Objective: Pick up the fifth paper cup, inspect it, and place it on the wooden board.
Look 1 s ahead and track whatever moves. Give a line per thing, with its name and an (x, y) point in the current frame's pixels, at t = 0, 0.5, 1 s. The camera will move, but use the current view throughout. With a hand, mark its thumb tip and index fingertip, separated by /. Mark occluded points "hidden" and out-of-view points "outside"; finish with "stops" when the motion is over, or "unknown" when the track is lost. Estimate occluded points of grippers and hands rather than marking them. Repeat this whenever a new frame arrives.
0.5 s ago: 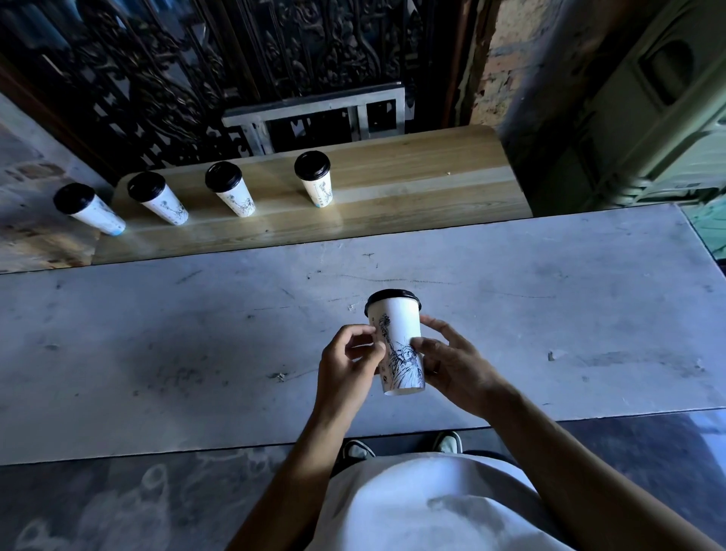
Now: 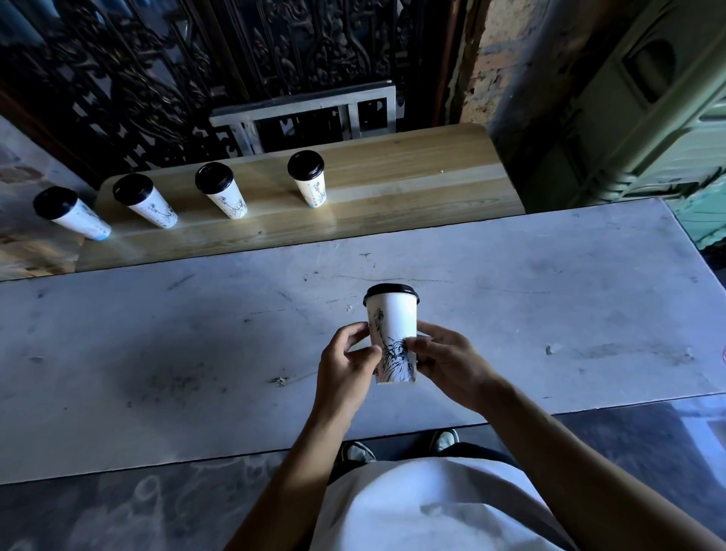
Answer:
white patterned paper cup with black lid: (392, 333) (380, 285) (381, 190)
left hand: (378, 349)/(375, 327) (378, 319)/(364, 284) (390, 207)/(370, 192)
right hand: (404, 347)/(393, 330) (384, 315)/(388, 283) (383, 217)/(387, 192)

